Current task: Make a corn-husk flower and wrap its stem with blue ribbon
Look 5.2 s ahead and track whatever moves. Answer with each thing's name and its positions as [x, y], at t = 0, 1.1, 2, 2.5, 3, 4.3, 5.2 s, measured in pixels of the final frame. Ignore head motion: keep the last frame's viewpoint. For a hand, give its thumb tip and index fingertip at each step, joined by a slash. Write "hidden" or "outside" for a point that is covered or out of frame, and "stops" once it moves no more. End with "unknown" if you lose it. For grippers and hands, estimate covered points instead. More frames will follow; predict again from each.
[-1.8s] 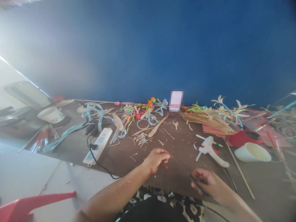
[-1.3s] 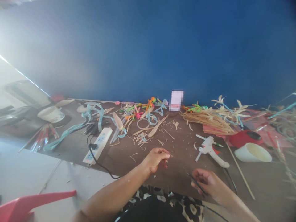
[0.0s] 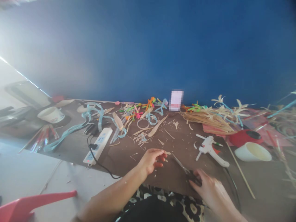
long wooden stick: [240, 170] [240, 170] [240, 170] [240, 170] [228, 171] [182, 163] [193, 153]
small corn-husk strip: [167, 153] [165, 149] [174, 160] [171, 152] [173, 150] [175, 162] [172, 155]
left hand: [164, 151]/[166, 153] [161, 149]/[163, 149] [173, 163]/[172, 163] [169, 155]/[169, 157] [172, 154]/[173, 155] [174, 163]/[174, 166] [172, 157]/[171, 158]
right hand: [192, 180]/[195, 177] outside [178, 156]/[181, 165] [233, 162]/[236, 162] [230, 179]/[231, 178] [178, 157]/[182, 169] [175, 151]/[176, 155]

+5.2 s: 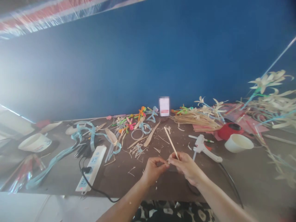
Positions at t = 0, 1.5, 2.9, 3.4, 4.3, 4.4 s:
long wooden stick: [178, 158] [183, 135] [174, 134] [172, 151] [172, 168] [172, 168]
small corn-husk strip: [168, 163] hidden hidden [177, 139] stops
narrow corn-husk strip: [164, 140] [164, 140] [165, 145] [168, 157] [174, 184] [176, 183]
left hand: [169, 164]/[168, 165] [155, 151]/[157, 146] [165, 141]/[165, 140] [165, 164]/[167, 163] [171, 175]/[169, 172] [170, 174]/[168, 172]
right hand: [169, 158]/[172, 162] [183, 139]/[184, 142] [169, 136]/[168, 137] [168, 152]/[171, 154] [169, 169]/[170, 170] [169, 170]/[170, 170]

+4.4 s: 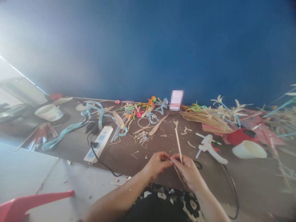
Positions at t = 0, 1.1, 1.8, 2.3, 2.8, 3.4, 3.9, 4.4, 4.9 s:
long wooden stick: [181, 157] [182, 168] [183, 158] [188, 151] [171, 155] [179, 153] [171, 153] [179, 153] [183, 154]
narrow corn-husk strip: [178, 172] [171, 166] [171, 156] [172, 145] [175, 149] [172, 156] [175, 148] [174, 156] [172, 149]
left hand: [174, 162]/[172, 161] [158, 154]/[157, 154] [167, 149]/[167, 151] [168, 153]/[168, 153] [171, 157]/[169, 161] [167, 159]/[166, 161] [169, 155]/[168, 158] [170, 159]/[168, 162] [170, 156]/[170, 158]
right hand: [173, 159]/[173, 160] [177, 174]/[177, 173] [176, 159]/[176, 158] [186, 151]/[182, 151] [173, 155]/[175, 164] [179, 148]/[180, 158] [172, 156]/[171, 163] [179, 152]/[185, 166] [173, 153]/[172, 153]

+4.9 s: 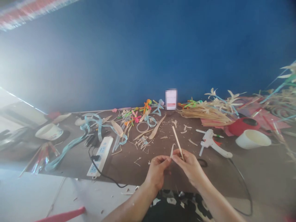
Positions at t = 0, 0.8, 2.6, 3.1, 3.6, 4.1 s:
black-handled scissors: [200, 163] [200, 163] [200, 163] [193, 168] [181, 170] [180, 170]
long wooden stick: [182, 156] [182, 157] [241, 150] [255, 161] stops
narrow corn-husk strip: [172, 152] [174, 168] [165, 152] [166, 152] [171, 155] [171, 155]
left hand: [171, 159]/[172, 162] [174, 167]/[173, 166] [164, 155]/[164, 157] [166, 154]/[167, 157] [172, 158]/[172, 159] [173, 159]/[172, 159]
right hand: [174, 157]/[173, 156] [176, 163]/[176, 165] [225, 159]/[223, 154] [202, 174]/[200, 172] [184, 175]/[181, 180] [181, 176]/[181, 181]

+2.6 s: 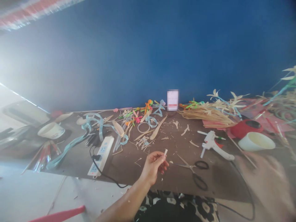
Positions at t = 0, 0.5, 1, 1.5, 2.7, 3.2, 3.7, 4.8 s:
black-handled scissors: [193, 169] [194, 169] [182, 171] [180, 171] [186, 175] [197, 183] [197, 182] [198, 176]
long wooden stick: [243, 152] [257, 163] stops
narrow corn-husk strip: [166, 153] [167, 152] [172, 155] [172, 156] [172, 160] [170, 169] [170, 169] [169, 163]
left hand: [164, 156]/[165, 157] [166, 155]/[167, 157] [173, 159]/[173, 160] [174, 160]/[173, 160] [172, 166]/[174, 163] [167, 171]/[173, 173] [168, 172]/[173, 174] [169, 165]/[173, 167]
right hand: [226, 161]/[225, 156] [203, 176]/[201, 174] [184, 176]/[182, 181] [182, 177]/[181, 182] [190, 178]/[187, 183] [203, 188]/[202, 190] [204, 187]/[204, 187] [202, 181]/[203, 182]

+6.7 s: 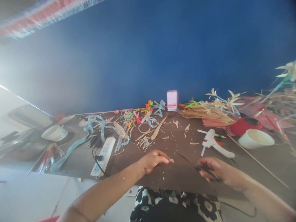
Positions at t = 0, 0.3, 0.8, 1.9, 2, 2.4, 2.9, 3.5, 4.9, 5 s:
black-handled scissors: [198, 168] [189, 168] [184, 186] [188, 176] [186, 172] [190, 177] [190, 179] [186, 175] [161, 151] [161, 151]
narrow corn-husk strip: [171, 160] [163, 144] [162, 147] [161, 140] [159, 138] [161, 141] [166, 147] [165, 147] hidden hidden
left hand: [168, 161]/[170, 161] [164, 146]/[165, 145] [162, 144]/[165, 144] [161, 140]/[164, 140] [160, 139]/[163, 138] [164, 143]/[165, 143] [170, 150]/[169, 152] [168, 147]/[169, 150] [147, 127]/[156, 123] [135, 127]/[148, 122]
right hand: [201, 174]/[204, 175] [199, 172]/[192, 178] [184, 182]/[191, 185] [197, 180]/[200, 180] [194, 177]/[199, 179] [192, 181]/[199, 182] [195, 181]/[200, 180] [195, 179]/[195, 176] [167, 155]/[163, 142] [162, 159]/[158, 142]

